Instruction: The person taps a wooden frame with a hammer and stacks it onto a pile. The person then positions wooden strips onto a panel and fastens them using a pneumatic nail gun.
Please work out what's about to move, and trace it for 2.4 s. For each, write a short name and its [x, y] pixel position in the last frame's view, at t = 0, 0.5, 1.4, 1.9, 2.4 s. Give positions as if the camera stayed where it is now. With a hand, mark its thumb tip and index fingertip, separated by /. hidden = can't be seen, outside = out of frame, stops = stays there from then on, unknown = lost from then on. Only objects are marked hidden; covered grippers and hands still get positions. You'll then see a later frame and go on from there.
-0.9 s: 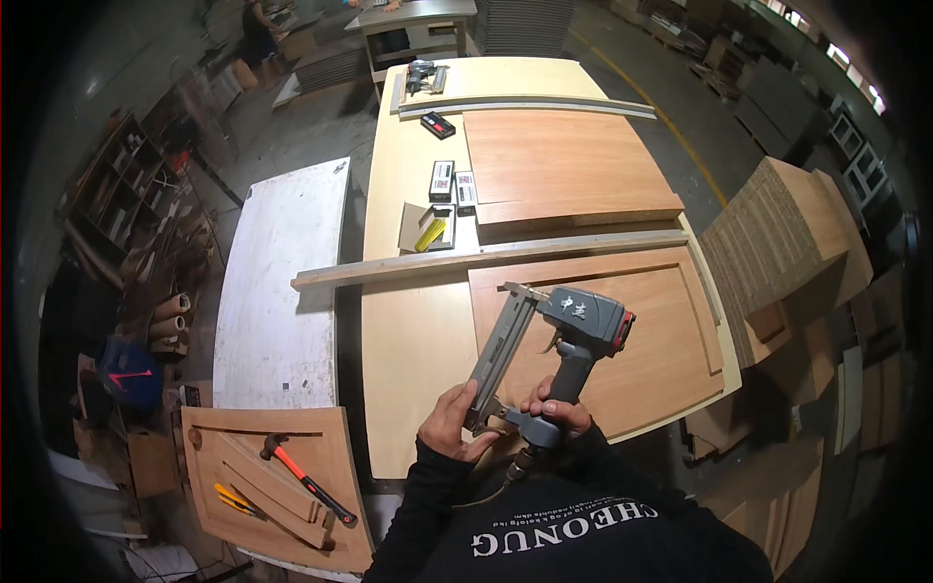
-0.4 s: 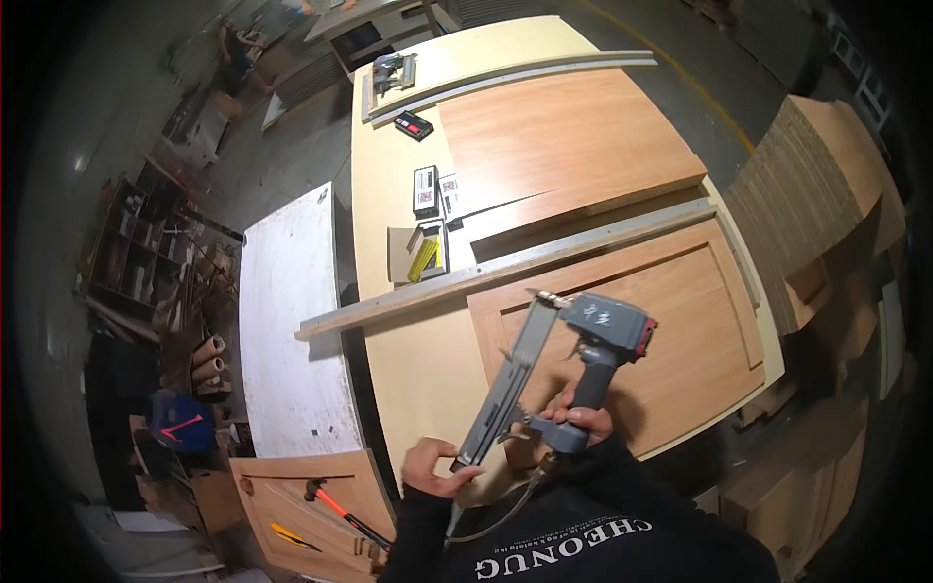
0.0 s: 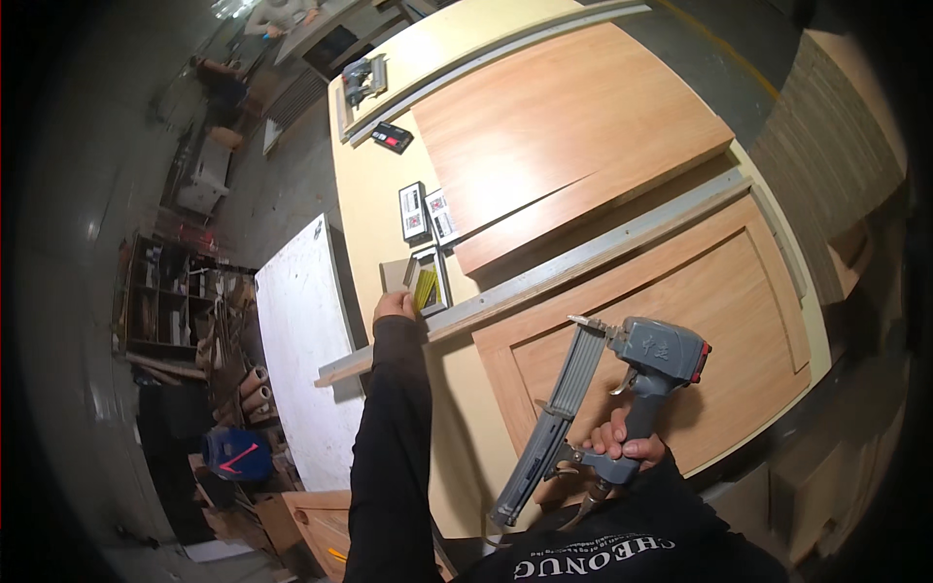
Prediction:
gray pneumatic nail gun: [641, 385] [644, 390] [632, 477] [623, 503] [647, 477]
yellow strip of nails: hidden [392, 283] [539, 487] [551, 491] [580, 447]
left hand: [413, 296]/[410, 294] [395, 293]/[389, 291] [527, 494]/[529, 483] [532, 502]/[532, 491] [442, 579]/[459, 542]
right hand: [633, 447]/[627, 434] [631, 461]/[623, 445] [603, 542]/[597, 526] [589, 546]/[585, 531] [615, 522]/[612, 509]

